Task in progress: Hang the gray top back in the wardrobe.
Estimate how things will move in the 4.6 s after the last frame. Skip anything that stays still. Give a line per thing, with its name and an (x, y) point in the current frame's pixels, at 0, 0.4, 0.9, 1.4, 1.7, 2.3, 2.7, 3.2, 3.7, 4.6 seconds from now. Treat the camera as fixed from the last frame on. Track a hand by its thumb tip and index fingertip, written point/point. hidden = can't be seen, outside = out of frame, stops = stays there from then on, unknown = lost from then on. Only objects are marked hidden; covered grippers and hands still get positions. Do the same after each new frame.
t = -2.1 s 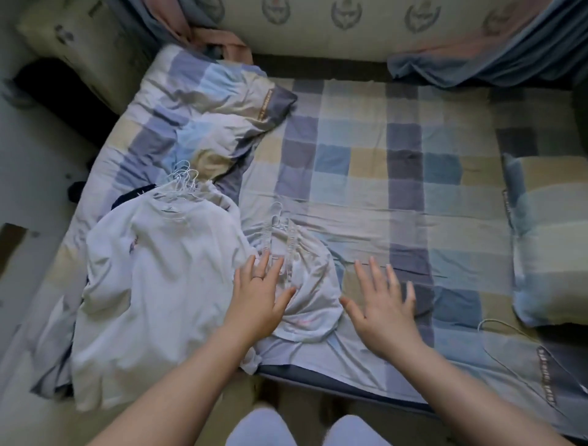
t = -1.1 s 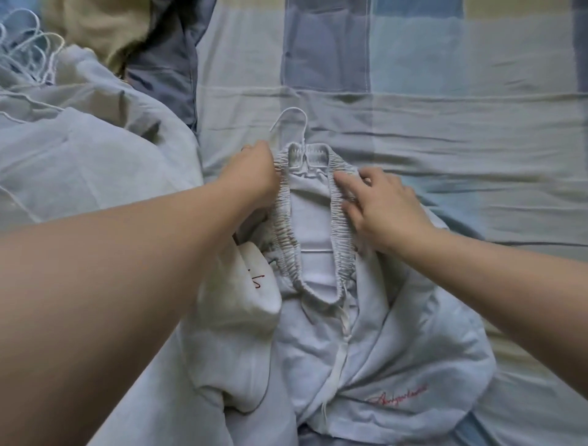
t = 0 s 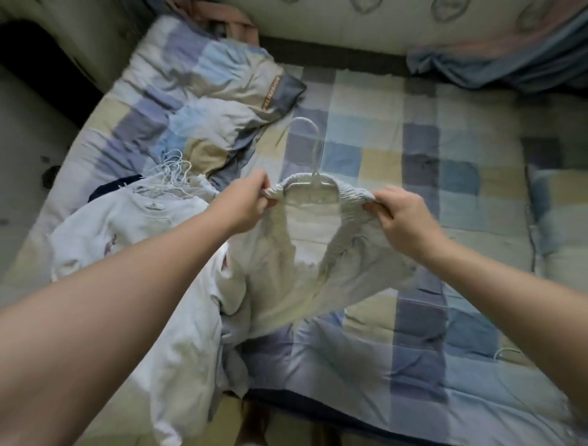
light gray drawstring garment with elastic band on a hanger: (312, 262) (423, 175) hidden hidden hidden hidden hidden hidden hidden hidden
left hand: (272, 198)/(265, 192) outside unknown
right hand: (368, 205)/(371, 211) outside unknown

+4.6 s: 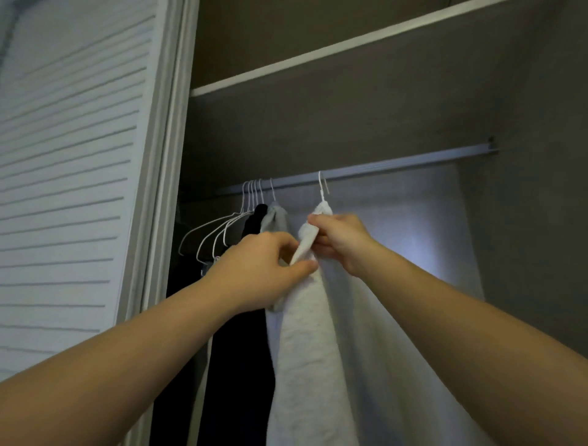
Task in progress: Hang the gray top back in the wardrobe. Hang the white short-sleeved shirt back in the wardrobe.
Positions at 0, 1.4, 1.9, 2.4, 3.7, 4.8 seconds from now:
light gray drawstring garment with elastic band on a hanger: (317, 345) (291, 295) (292, 289) stops
left hand: (316, 260)/(307, 256) (274, 238)/(266, 223) (205, 284)/(191, 245) unknown
right hand: (309, 218)/(307, 224) (272, 208)/(275, 214) (216, 256)/(225, 225) unknown

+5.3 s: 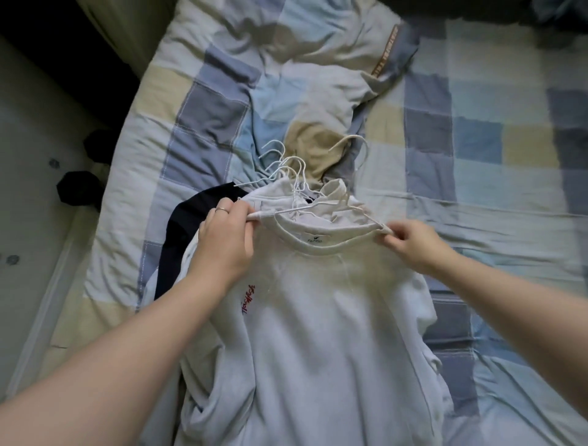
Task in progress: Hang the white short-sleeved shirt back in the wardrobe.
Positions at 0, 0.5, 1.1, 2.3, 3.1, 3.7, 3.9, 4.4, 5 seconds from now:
white short-sleeved shirt with red embroidery on a hanger: (317, 345) outside hidden hidden hidden hidden hidden hidden hidden
left hand: (247, 221)/(249, 217) (320, 215)/(324, 209) unknown
right hand: (376, 234)/(387, 243) outside unknown

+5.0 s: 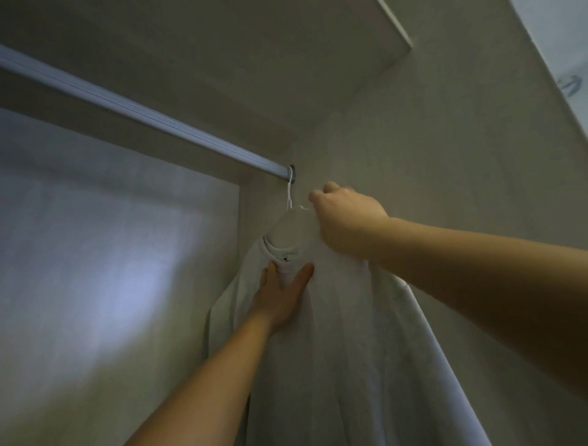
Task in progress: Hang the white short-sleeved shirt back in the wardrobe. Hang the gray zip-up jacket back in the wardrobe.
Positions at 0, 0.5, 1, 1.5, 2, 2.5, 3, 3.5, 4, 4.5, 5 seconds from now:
white short-sleeved shirt with red embroidery on a hanger: (322, 354) (326, 357) outside stops
left hand: (313, 263)/(275, 259) (309, 268)/(269, 263) (409, 359)/(359, 292) unknown
right hand: (324, 214)/(318, 208) (312, 244)/(308, 206) (443, 332)/(420, 255) unknown

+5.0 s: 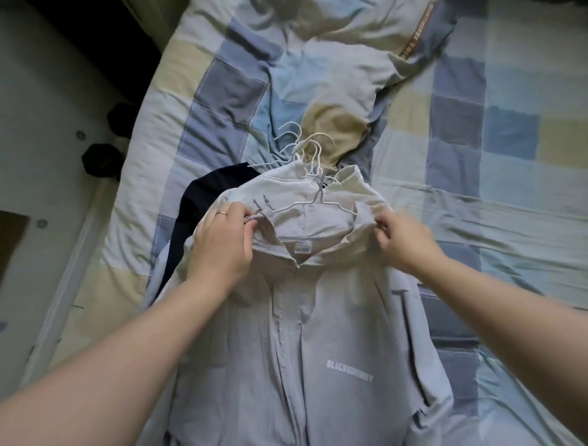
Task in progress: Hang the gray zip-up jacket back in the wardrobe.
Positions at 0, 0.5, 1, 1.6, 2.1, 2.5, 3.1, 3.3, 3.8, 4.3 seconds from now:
gray zip-up jacket on a hanger: (299, 349) outside outside hidden hidden hidden hidden hidden hidden hidden
left hand: (249, 222)/(244, 220) outside unknown
right hand: (378, 228)/(374, 222) (490, 351)/(488, 361) unknown

